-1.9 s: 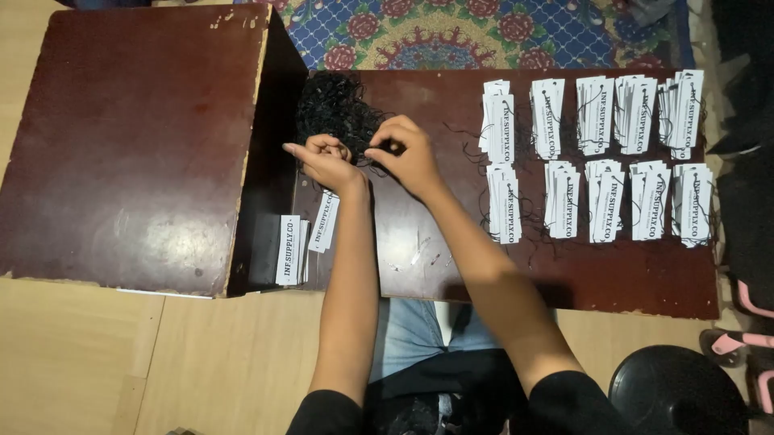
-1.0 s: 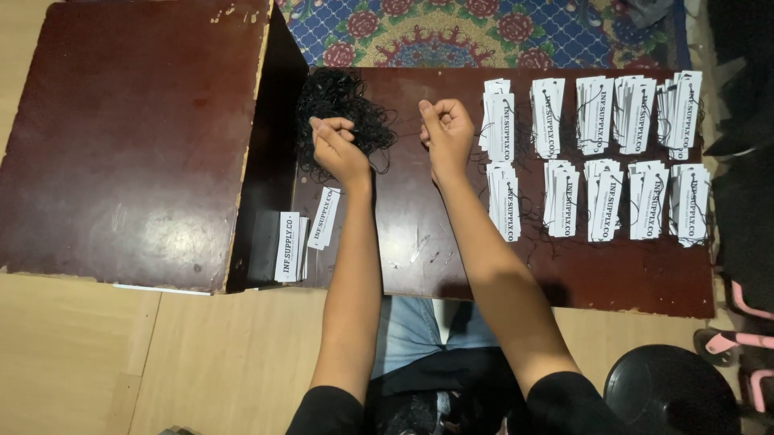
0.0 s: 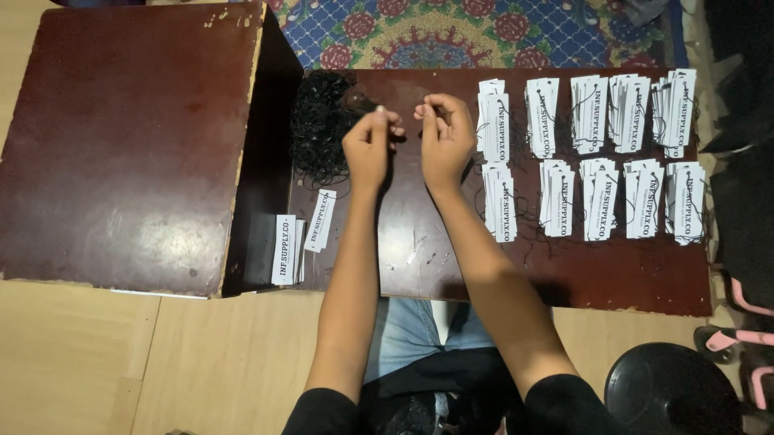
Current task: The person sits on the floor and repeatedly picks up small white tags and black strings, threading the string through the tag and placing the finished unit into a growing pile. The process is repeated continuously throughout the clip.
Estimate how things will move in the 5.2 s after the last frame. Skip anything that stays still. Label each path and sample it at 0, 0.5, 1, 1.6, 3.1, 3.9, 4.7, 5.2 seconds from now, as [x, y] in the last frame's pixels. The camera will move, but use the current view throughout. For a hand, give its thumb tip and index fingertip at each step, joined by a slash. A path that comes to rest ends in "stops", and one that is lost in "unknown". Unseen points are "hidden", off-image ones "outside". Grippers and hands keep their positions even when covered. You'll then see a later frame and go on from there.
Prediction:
white printed paper tag: [321, 220] [321, 220] [321, 220] [321, 220] [405, 136] [443, 117] [436, 115] [429, 113]
thin black string: [405, 114] [433, 106] [394, 114] [393, 116] hidden [427, 111] [421, 116] hidden
left hand: [381, 109]/[398, 120] [360, 115]/[374, 121] [391, 110]/[406, 107] [360, 109]/[374, 108] [422, 114]/[424, 118] [422, 105]/[429, 103] [415, 109]/[423, 113] [413, 110]/[422, 114]
right hand: [428, 104]/[430, 98] [451, 102]/[444, 94] [416, 117]/[398, 115] [442, 127]/[418, 118] [421, 122]/[410, 115] [455, 107]/[448, 98] [435, 118]/[435, 129] [428, 123]/[423, 96]

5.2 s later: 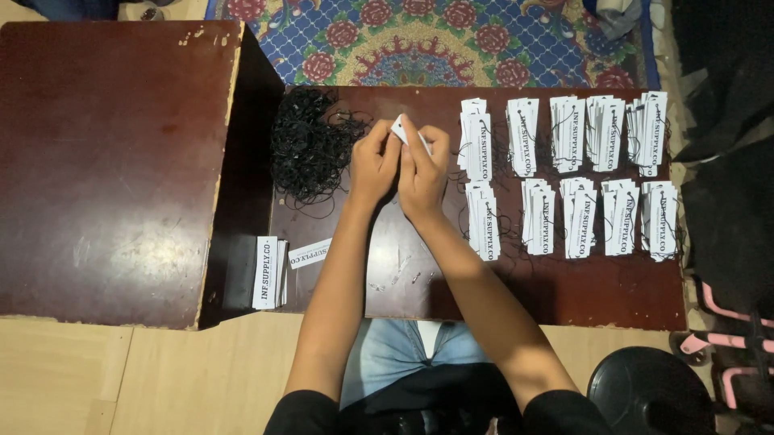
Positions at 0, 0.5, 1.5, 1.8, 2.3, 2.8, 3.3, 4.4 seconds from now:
white printed paper tag: [411, 135] [406, 135] [406, 134] [403, 142] [400, 159] [406, 146] [383, 139] [468, 111]
thin black string: hidden hidden hidden hidden [403, 140] [407, 142] [368, 154] [471, 142]
left hand: [395, 132]/[404, 135] [396, 130]/[408, 134] [402, 132]/[410, 141] [402, 134]/[407, 143] [399, 134]/[402, 149] [402, 129]/[404, 143] [362, 112]/[366, 116] [364, 112]/[378, 115]
right hand: [411, 145]/[405, 119] [409, 146]/[405, 118] [415, 143]/[408, 124] [410, 142]/[405, 130] [409, 143]/[407, 137] [414, 143]/[412, 149] [381, 198]/[379, 208] [466, 135]/[475, 126]

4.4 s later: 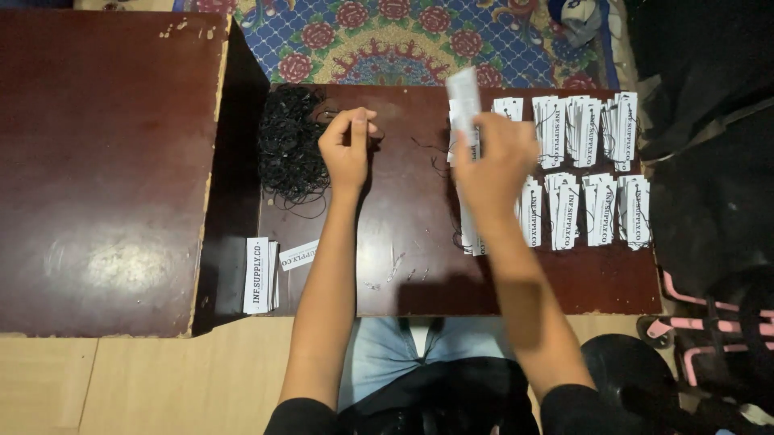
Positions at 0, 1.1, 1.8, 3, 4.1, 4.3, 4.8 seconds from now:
white printed paper tag: [466, 109] [506, 121] [509, 139] stops
thin black string: hidden hidden hidden [330, 175] [356, 138] [356, 139] [381, 150]
left hand: [361, 109]/[374, 113] [353, 109]/[372, 119] [259, 129]/[307, 125] [244, 123]/[294, 118] [326, 106]/[320, 83] [313, 110]/[305, 91] [300, 108]/[294, 88]
right hand: [462, 132]/[472, 123] [500, 124]/[529, 107] [402, 144]/[407, 130] [330, 177]/[331, 173] [366, 141]/[360, 137] [367, 141]/[361, 138] [411, 139]/[400, 144]

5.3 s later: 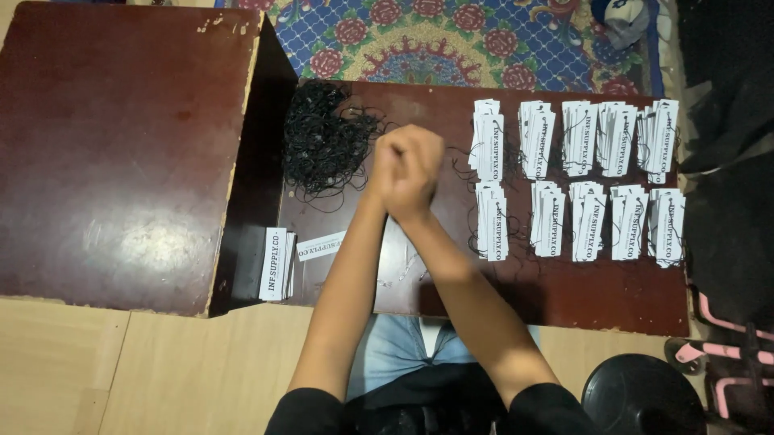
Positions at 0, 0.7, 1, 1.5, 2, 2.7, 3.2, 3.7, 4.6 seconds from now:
white printed paper tag: [322, 247] [322, 247] [322, 247] [335, 261] [327, 261] [327, 265] [325, 268] [418, 125] [436, 133]
thin black string: [422, 147] [445, 148] [448, 151] [449, 150] [449, 147] [450, 148] [449, 147] [436, 136] [412, 116]
left hand: [430, 140]/[432, 135] [428, 143]/[424, 145] [431, 145]/[427, 147] [431, 145]/[425, 147] [429, 140]/[426, 143] [430, 140]/[426, 143] [430, 141]/[426, 143] [410, 138]/[413, 129] [417, 120]/[416, 114]
right hand: [394, 145]/[385, 144] [334, 248]/[335, 233] [341, 246]/[341, 230] [343, 237]/[339, 237] [340, 254]/[335, 235] [345, 257]/[337, 242] [340, 252]/[332, 248] [413, 127]/[420, 119] [424, 125]/[436, 110]

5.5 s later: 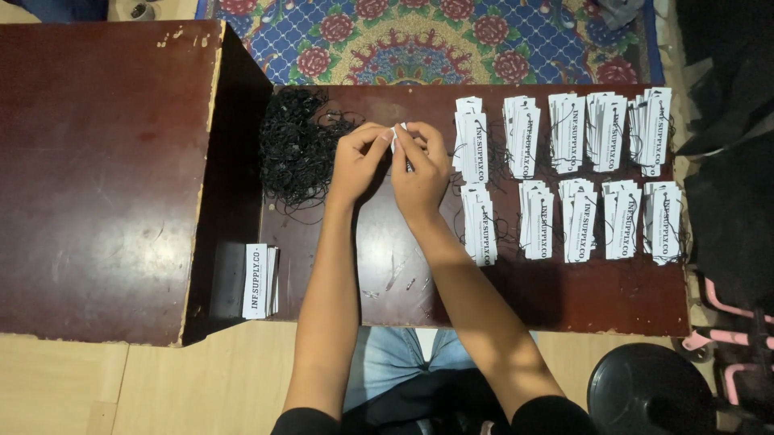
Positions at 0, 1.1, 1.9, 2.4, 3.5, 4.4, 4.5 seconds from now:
white printed paper tag: [398, 138] [381, 133] [380, 131] [428, 107] [600, 125] [604, 133] [604, 133]
thin black string: [393, 130] [373, 149] [364, 133] hidden hidden hidden hidden
left hand: [390, 133]/[401, 136] [364, 116]/[365, 112] [365, 115]/[360, 103] [356, 112]/[368, 102] [384, 121]/[389, 117] [318, 114]/[332, 112] [315, 114]/[335, 117]
right hand: [399, 137]/[396, 125] [387, 174]/[386, 181] [380, 149]/[389, 137] [418, 129]/[431, 118] [564, 158]/[578, 149] [354, 179]/[344, 168] [355, 184]/[345, 176]

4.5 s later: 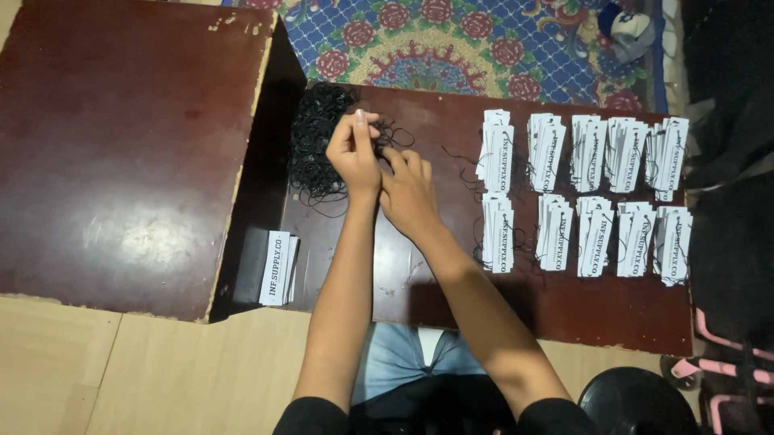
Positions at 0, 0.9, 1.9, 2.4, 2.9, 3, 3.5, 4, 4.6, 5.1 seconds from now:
thin black string: hidden hidden [379, 176] [380, 173] [378, 169] [378, 170] [389, 151] [403, 143] [413, 145] hidden
left hand: [358, 110]/[376, 115] [321, 118]/[350, 123] [300, 125]/[339, 121] [313, 120]/[351, 121] [342, 113]/[371, 124] [342, 112]/[371, 123] [352, 111]/[374, 123] [403, 126]/[413, 140] [371, 115]/[371, 139] [439, 141]/[430, 175]
right hand: [383, 183]/[374, 174] [368, 184]/[358, 171] [378, 176]/[374, 172] [381, 169]/[380, 164] [379, 162]/[389, 164] [375, 164]/[387, 167] [396, 154]/[392, 148] [403, 155]/[404, 149] [424, 140]/[430, 146] [444, 141]/[447, 146]

